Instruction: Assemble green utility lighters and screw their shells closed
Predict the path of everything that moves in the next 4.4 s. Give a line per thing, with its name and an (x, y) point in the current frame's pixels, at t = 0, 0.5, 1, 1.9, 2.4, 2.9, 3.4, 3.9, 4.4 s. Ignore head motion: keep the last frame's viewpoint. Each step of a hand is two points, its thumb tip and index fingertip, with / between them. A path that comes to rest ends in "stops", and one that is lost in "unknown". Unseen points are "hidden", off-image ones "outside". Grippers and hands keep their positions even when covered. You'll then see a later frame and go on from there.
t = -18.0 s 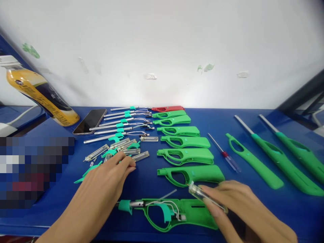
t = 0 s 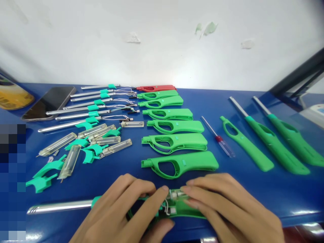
left hand: (159, 202)/(166, 192) (158, 203)/(166, 193) (159, 205)/(166, 191) (160, 205)/(167, 199) (162, 202)/(167, 197) (162, 203)/(167, 200) (160, 204)/(167, 199) (162, 204)/(167, 197) (159, 203)/(166, 197)

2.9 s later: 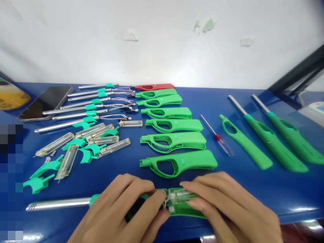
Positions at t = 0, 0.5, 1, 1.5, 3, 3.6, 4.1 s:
left hand: (160, 202)/(165, 199) (158, 204)/(165, 198) (160, 204)/(166, 196) (157, 202)/(164, 196) (154, 199)/(166, 200) (155, 199)/(165, 202) (156, 203)/(167, 204)

